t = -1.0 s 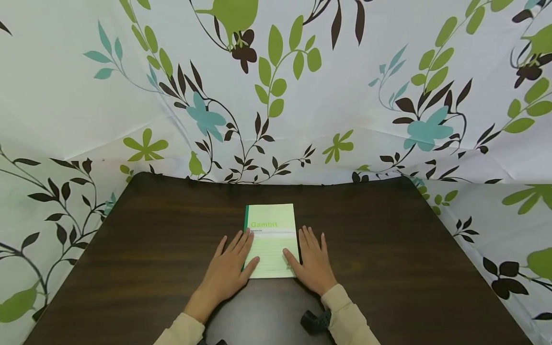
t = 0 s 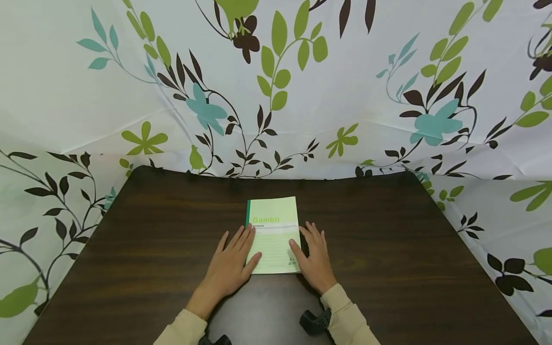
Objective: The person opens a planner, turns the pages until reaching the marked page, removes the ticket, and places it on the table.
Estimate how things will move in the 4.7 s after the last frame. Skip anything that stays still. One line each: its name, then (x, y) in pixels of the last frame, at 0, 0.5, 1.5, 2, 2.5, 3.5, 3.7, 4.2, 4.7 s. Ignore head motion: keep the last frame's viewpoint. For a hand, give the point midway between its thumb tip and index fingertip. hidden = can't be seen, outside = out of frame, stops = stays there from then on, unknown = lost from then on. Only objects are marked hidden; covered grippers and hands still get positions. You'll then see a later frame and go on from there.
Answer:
light green notebook planner: (273, 236) (273, 233) (244, 233) stops
left hand: (254, 245) (251, 241) (161, 206) (234, 238) (237, 244) (238, 244) unknown
right hand: (291, 238) (296, 235) (230, 271) (230, 272) (265, 246) (280, 241) (277, 243) (258, 254) (260, 254)

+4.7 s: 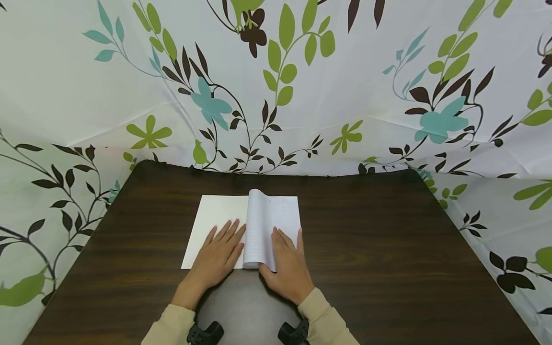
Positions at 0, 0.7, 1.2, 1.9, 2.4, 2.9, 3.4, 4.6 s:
left hand: (240, 239) (238, 238) (181, 204) (238, 233) (240, 238) unknown
right hand: (263, 249) (266, 233) (231, 256) (227, 263) (266, 238) (282, 236) (285, 235) (280, 248)

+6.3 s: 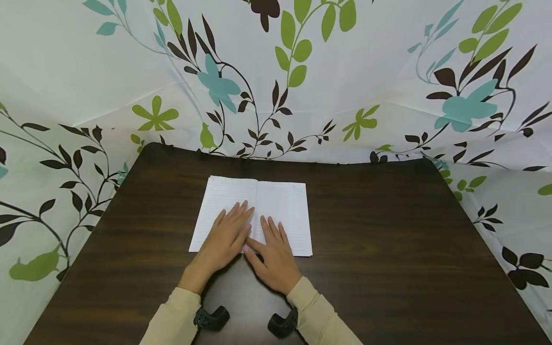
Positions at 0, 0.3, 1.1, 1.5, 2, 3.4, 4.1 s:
right hand: (241, 245) (257, 234) (295, 225) (282, 230) (276, 238) (241, 239) (240, 245)

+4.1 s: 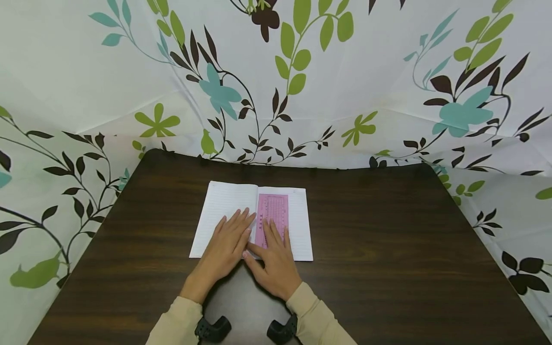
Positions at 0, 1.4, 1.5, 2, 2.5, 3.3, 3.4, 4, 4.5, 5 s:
light green notebook planner: (254, 220) (255, 223) (255, 223) (255, 223) (255, 223) (255, 223) (255, 223) (255, 223) (254, 225) (280, 222)
pink paper ticket: (273, 219) (270, 226) (270, 226) (286, 226) (333, 225) (340, 225) stops
right hand: (241, 250) (281, 203) (280, 204) (299, 198) (344, 200) (324, 199) (303, 210) (267, 244) (271, 244) (305, 220)

